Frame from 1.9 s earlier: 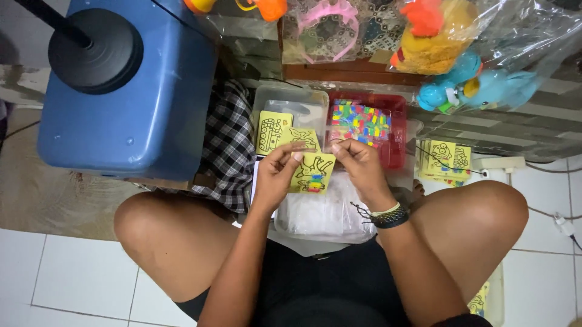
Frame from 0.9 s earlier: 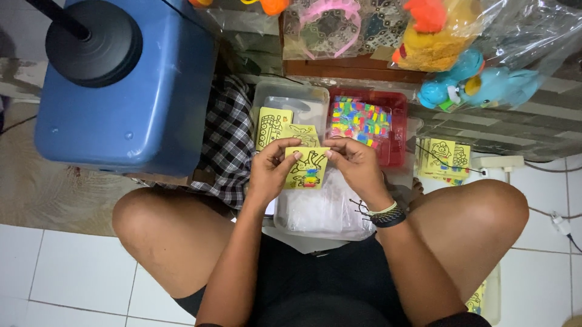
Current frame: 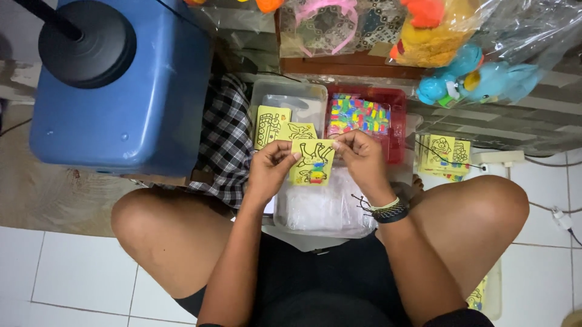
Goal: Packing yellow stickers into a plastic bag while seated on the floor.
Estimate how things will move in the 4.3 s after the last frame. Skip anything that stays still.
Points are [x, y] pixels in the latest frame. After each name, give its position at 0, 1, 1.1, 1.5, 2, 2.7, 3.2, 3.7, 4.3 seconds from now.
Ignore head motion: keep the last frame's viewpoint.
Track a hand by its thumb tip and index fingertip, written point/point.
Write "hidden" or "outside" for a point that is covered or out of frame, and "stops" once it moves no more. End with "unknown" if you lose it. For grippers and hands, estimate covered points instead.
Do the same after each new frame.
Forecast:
bagged yellow horse sticker card: [312, 163] [312, 157] [312, 157] [312, 155] [311, 153] [336, 142] outside [445, 290] [388, 279]
left hand: [300, 156]/[298, 147] [300, 159]/[297, 149] [299, 158]/[297, 150] [301, 160]/[297, 149] [297, 158]/[295, 148] [297, 156]/[298, 148] [307, 176]/[307, 169] [316, 199]/[323, 188] [308, 197]/[311, 192]
right hand: [331, 145]/[332, 141] [331, 144]/[333, 141] [329, 145]/[331, 142] [331, 144]/[333, 143] [329, 143]/[331, 141] [359, 134]/[361, 132] outside [465, 300]/[464, 296] [397, 287]/[403, 283]

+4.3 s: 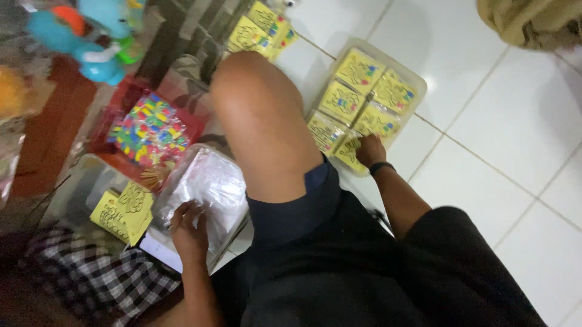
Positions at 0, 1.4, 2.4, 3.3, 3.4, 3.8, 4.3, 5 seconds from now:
bagged yellow horse sticker card: [351, 151] [150, 316] stops
left hand: [207, 214]/[202, 210] [134, 250]/[77, 245] [128, 242]/[120, 233] [152, 234]/[144, 229] [144, 238]/[132, 231] [168, 235]/[131, 225] [130, 245]/[115, 230] [137, 238]/[134, 228]
right hand: [358, 150]/[359, 141] [121, 208]/[111, 210] [128, 218]/[129, 217] [128, 230]/[129, 229] [132, 232]/[142, 229] [116, 232]/[130, 238] [138, 230]/[127, 222] [140, 227]/[132, 224]

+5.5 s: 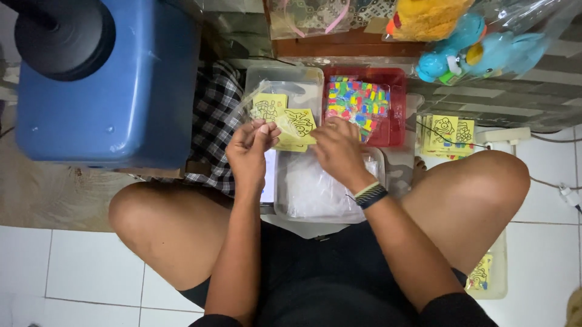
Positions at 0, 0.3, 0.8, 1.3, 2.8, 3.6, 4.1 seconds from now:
yellow fish sticker card: [296, 126] [296, 126] [296, 126] [295, 129] [358, 132] [347, 143] [329, 162]
small clear plastic bag: [268, 111] [268, 114] [267, 113] [266, 113] [323, 165] stops
left hand: [263, 128]/[262, 121] [264, 132]/[263, 126] [266, 132]/[264, 126] [262, 132]/[260, 126] [321, 165]/[323, 156] [322, 165]/[324, 160] [323, 165]/[321, 162]
right hand: [311, 144]/[309, 135] [314, 145]/[304, 134] [309, 145]/[302, 135] [306, 142]/[307, 146] [376, 109]/[368, 103] [362, 115]/[351, 106] [336, 139]/[332, 135]

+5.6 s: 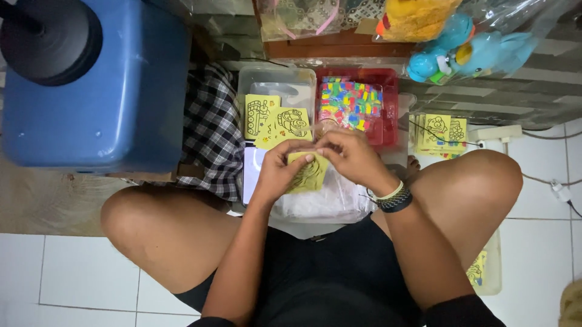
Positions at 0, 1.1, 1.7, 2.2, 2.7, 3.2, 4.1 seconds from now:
yellow fish sticker card: [307, 171] [302, 144] [304, 147] [309, 148] [316, 157] [320, 163] [323, 159]
small clear plastic bag: [307, 171] [301, 143] [304, 145] [309, 146] [316, 155] [320, 161] [323, 157]
strip of colored sand sachets: hidden hidden hidden [375, 121] [387, 110] [355, 127] [328, 151]
left hand: [314, 159]/[312, 145] [299, 148]/[296, 145] [302, 150]/[298, 150] [307, 151]/[302, 151] [312, 162]/[307, 162] [318, 167]/[314, 165] [321, 163]/[318, 161]
right hand: [316, 154]/[314, 151] [359, 136]/[366, 125] [357, 137]/[364, 124] [372, 127]/[373, 119] [392, 109]/[397, 101] [358, 120]/[361, 114] [331, 137]/[326, 125]

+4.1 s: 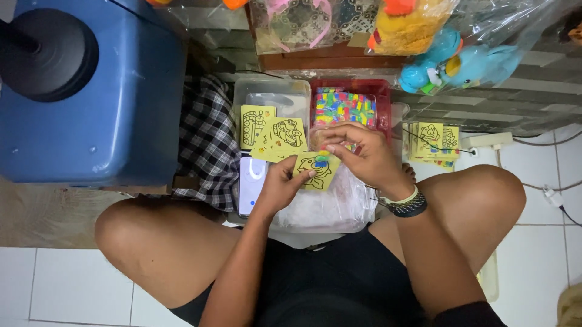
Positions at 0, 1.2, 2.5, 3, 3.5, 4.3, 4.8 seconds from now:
yellow fish sticker card: [316, 171] [320, 146] [264, 145] [272, 147] [281, 156] [312, 171] [313, 173]
small clear plastic bag: [316, 169] [320, 144] [262, 142] [271, 143] [281, 153] [313, 169] [313, 170]
strip of colored sand sachets: [321, 163] [329, 159] [280, 152] [287, 153] [294, 164] [314, 183] [318, 186]
thin wooden stick: hidden hidden hidden hidden [338, 140] [332, 147] [322, 159]
left hand: [315, 175]/[312, 173] [314, 168]/[312, 159] [263, 145]/[259, 144] [270, 146]/[268, 147] [280, 157]/[277, 158] [308, 175]/[309, 169] [314, 175]/[312, 173]
right hand: [324, 150]/[319, 138] [343, 127]/[343, 132] [314, 155]/[312, 151] [310, 151]/[314, 150] [328, 135]/[328, 136] [338, 135]/[339, 138] [318, 147]/[321, 146]

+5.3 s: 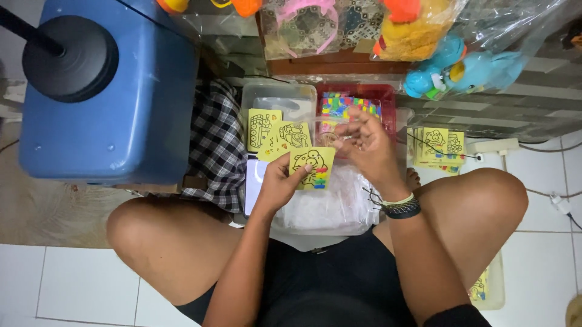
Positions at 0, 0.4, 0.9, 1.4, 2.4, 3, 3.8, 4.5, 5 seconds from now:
yellow fish sticker card: [311, 168] [315, 164] [308, 156] [313, 164] [301, 163] [303, 163] [308, 153] [300, 151] [335, 139]
small clear plastic bag: [312, 164] [315, 158] [308, 147] [313, 160] [301, 163] [303, 163] [308, 153] [300, 151] [335, 139]
strip of colored sand sachets: [320, 177] [321, 176] [323, 174] [325, 172] [312, 168] [314, 169] [318, 163] [311, 162] [344, 151]
left hand: [310, 168]/[307, 169] [318, 175]/[309, 145] [303, 160]/[287, 128] [311, 163]/[293, 123] [294, 154]/[294, 139] [293, 150]/[290, 146] [296, 155]/[295, 144] [285, 152]/[282, 142] [248, 132]/[246, 123]
right hand: [332, 144]/[349, 109] [331, 147]/[329, 152] [324, 144]/[322, 146] [324, 139]/[324, 144] [320, 150]/[317, 140] [318, 147]/[318, 145] [326, 140]/[331, 139] [317, 146]/[318, 142] [356, 134]/[358, 134]

